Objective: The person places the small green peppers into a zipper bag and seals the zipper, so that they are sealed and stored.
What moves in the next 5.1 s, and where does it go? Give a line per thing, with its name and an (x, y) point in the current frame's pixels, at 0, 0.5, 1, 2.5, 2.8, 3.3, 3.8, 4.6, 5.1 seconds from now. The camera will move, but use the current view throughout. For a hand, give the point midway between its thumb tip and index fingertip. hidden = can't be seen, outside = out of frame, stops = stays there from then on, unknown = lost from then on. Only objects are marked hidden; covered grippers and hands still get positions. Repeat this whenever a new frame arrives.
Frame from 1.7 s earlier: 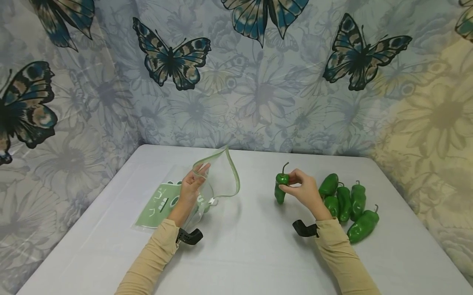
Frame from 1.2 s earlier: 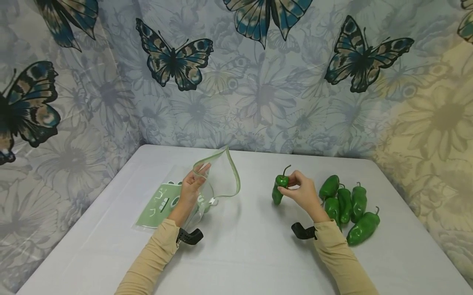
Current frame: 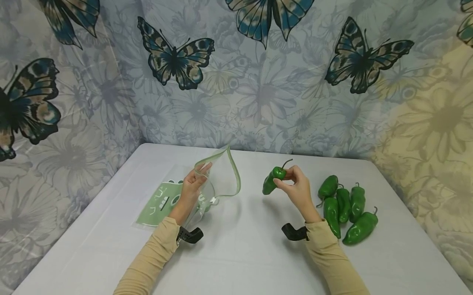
green pepper: (273, 179) (271, 178) (264, 174) (235, 176) (230, 177) (225, 183) (223, 185) (218, 191) (218, 192)
right hand: (285, 179) (284, 175) (281, 169) (250, 171) (244, 175) (235, 183) stops

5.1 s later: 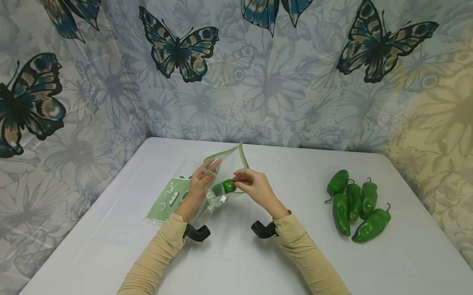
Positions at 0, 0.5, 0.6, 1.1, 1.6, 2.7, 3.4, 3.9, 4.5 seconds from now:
green pepper: (223, 188) (223, 188) (222, 188) (220, 188) (213, 193) stops
right hand: (240, 180) (241, 177) (241, 177) (239, 179) (234, 182) (244, 186) (272, 185) (303, 186) (338, 178)

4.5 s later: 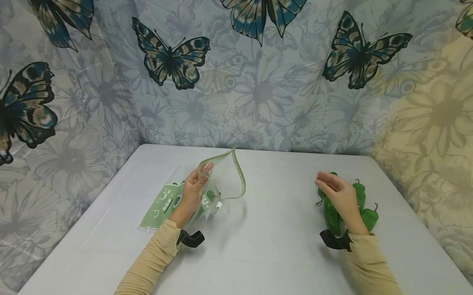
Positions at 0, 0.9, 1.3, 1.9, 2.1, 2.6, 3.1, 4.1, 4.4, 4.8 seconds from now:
green pepper: (331, 216) (331, 216) (331, 216) (331, 216) (330, 213) (328, 213) (328, 213) (327, 209) (325, 205) (325, 196)
right hand: (327, 180) (341, 182) (344, 184) (342, 197) (342, 198) (336, 201) (334, 201) (335, 193) (337, 188) (340, 186)

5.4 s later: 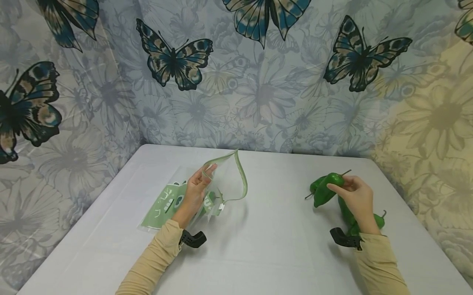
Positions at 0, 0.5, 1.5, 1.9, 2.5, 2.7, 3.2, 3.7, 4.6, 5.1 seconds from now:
green pepper: (327, 188) (325, 183) (316, 182) (309, 182) (297, 181) (293, 180) (284, 177) (270, 174) (260, 174) (253, 176)
right hand: (343, 183) (341, 184) (334, 184) (328, 182) (318, 179) (313, 177) (303, 175) (289, 171) (278, 171) (270, 171)

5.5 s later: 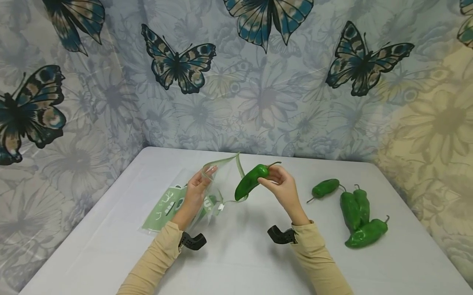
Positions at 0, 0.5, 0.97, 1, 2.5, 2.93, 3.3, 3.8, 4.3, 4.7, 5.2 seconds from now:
green pepper: (251, 181) (247, 185) (240, 187) (240, 187) (232, 198) (231, 199) (233, 199) (230, 201) (227, 199) (226, 200) (223, 202)
right hand: (268, 175) (263, 179) (258, 182) (258, 182) (245, 194) (245, 198) (248, 198) (245, 201) (242, 198) stops

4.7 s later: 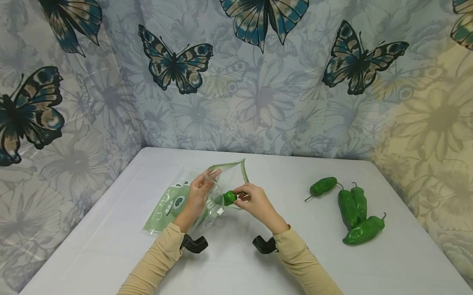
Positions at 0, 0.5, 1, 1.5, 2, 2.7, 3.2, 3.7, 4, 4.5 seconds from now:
right hand: (239, 198) (237, 198) (234, 200) (233, 201) (235, 200) (243, 194) (258, 192) (279, 194) (292, 195) (303, 197)

